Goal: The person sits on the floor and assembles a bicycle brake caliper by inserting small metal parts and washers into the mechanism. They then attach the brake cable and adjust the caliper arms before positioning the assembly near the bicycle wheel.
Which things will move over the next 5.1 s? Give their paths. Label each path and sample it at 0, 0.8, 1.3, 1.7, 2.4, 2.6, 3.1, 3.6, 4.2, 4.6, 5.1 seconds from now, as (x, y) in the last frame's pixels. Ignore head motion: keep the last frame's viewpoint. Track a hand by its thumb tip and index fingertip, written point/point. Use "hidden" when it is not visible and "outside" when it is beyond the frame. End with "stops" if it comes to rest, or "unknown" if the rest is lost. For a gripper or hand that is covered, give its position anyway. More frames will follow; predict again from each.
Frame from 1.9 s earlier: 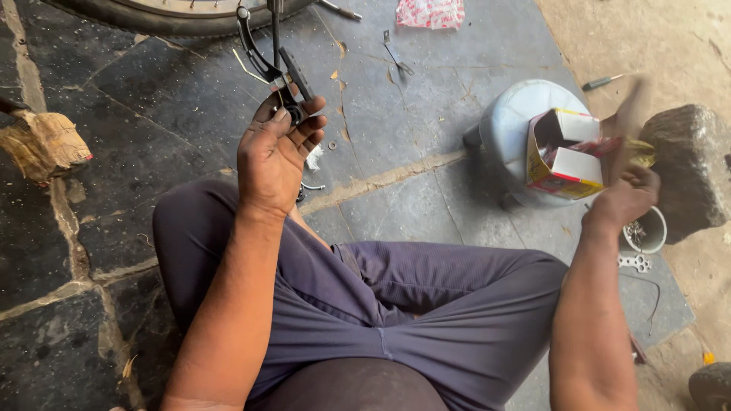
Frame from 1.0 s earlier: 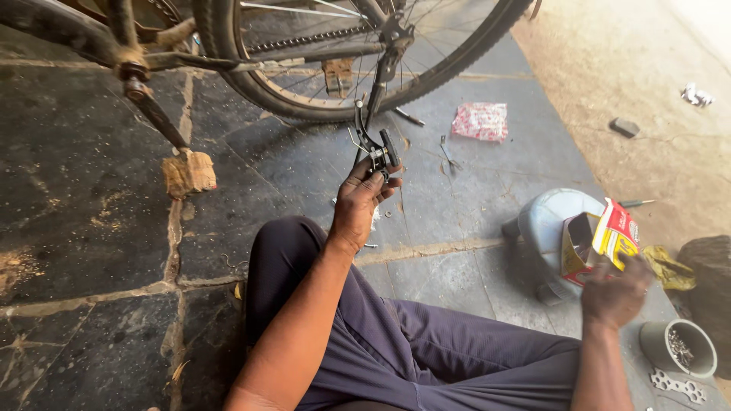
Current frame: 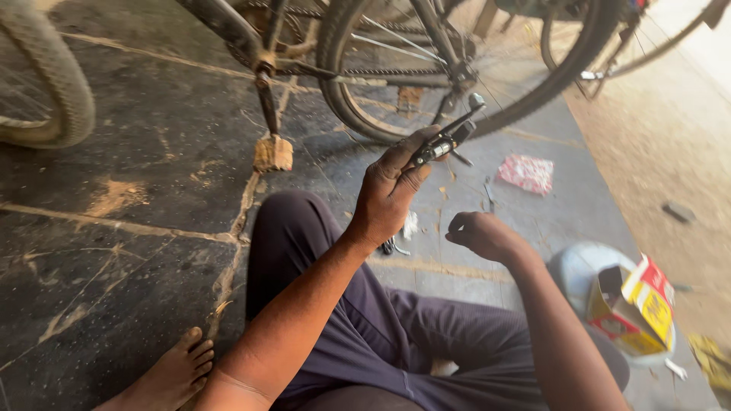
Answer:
black V-brake arm with pad and silver cable bolt: (445, 137) (432, 121) (420, 89) (433, 95) (430, 128) (424, 135) (441, 142) (431, 153) (433, 152) (432, 150) (434, 143)
left hand: (429, 167)/(435, 131) (405, 138)/(409, 112) (397, 106)/(399, 85) (418, 125)/(416, 99) (419, 131)/(416, 144) (413, 129)/(416, 147) (412, 127)/(421, 148) (423, 135)/(434, 134) (430, 140)/(428, 135) (428, 138)/(424, 135) (418, 137)/(422, 153)
right hand: (451, 236)/(453, 233) (416, 253)/(422, 247) (410, 98)/(420, 89) (434, 108)/(434, 99) (435, 126)/(426, 142) (424, 130)/(430, 146) (460, 123)/(436, 139) (468, 136)/(426, 151) (445, 138)/(420, 147) (445, 136)/(418, 143) (445, 136)/(437, 144)

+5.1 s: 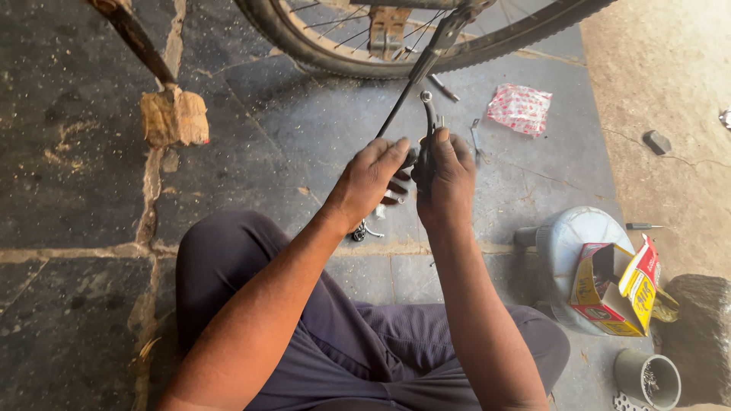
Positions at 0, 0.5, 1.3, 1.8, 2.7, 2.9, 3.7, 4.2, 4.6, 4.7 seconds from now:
black V-brake arm with pad and silver cable bolt: (426, 143) (441, 142) (446, 139) (451, 164) (430, 193) (434, 196) (396, 144) (398, 136) (384, 134) (381, 133)
black V-brake arm with pad and silver cable bracket: (359, 232) (359, 232) (359, 232) (359, 232) (359, 232) (359, 232) (359, 232) (379, 215) (391, 207) (401, 203)
left hand: (402, 143)/(406, 160) (425, 170)/(423, 139) (425, 159)/(427, 148) (419, 171)/(431, 147) (427, 197)/(439, 181) (433, 210)/(444, 187) (400, 150)/(409, 151) (394, 140)/(402, 139) (385, 139)/(391, 142) (381, 140)/(387, 142)
right hand: (446, 133)/(431, 143) (460, 133)/(445, 136) (444, 151)/(453, 150) (478, 155)/(463, 145) (450, 168)/(415, 174) (448, 170)/(418, 179) (388, 211)/(391, 209) (366, 240)/(382, 223) (381, 224)/(385, 213) (387, 222)/(391, 210)

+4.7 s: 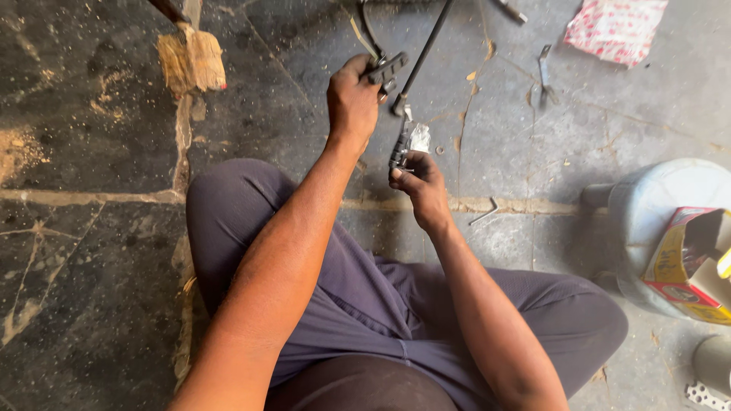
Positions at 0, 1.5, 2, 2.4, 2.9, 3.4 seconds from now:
black V-brake arm with pad and silver cable bolt: (382, 62) (420, 85) (422, 88) (420, 87) (392, 87) (390, 131)
black V-brake arm with pad and silver cable bracket: (401, 148) (536, 188) (529, 183) (523, 177) (530, 188) (560, 198)
left hand: (382, 70)/(389, 74) (408, 94)/(419, 87) (409, 95)/(420, 89) (407, 95)/(418, 90) (372, 98)/(377, 91) (373, 126)/(373, 122)
right hand: (397, 172)/(404, 158) (427, 157)/(454, 157) (426, 159)/(451, 159) (426, 158)/(449, 157) (436, 156)/(460, 155) (442, 156)/(467, 156)

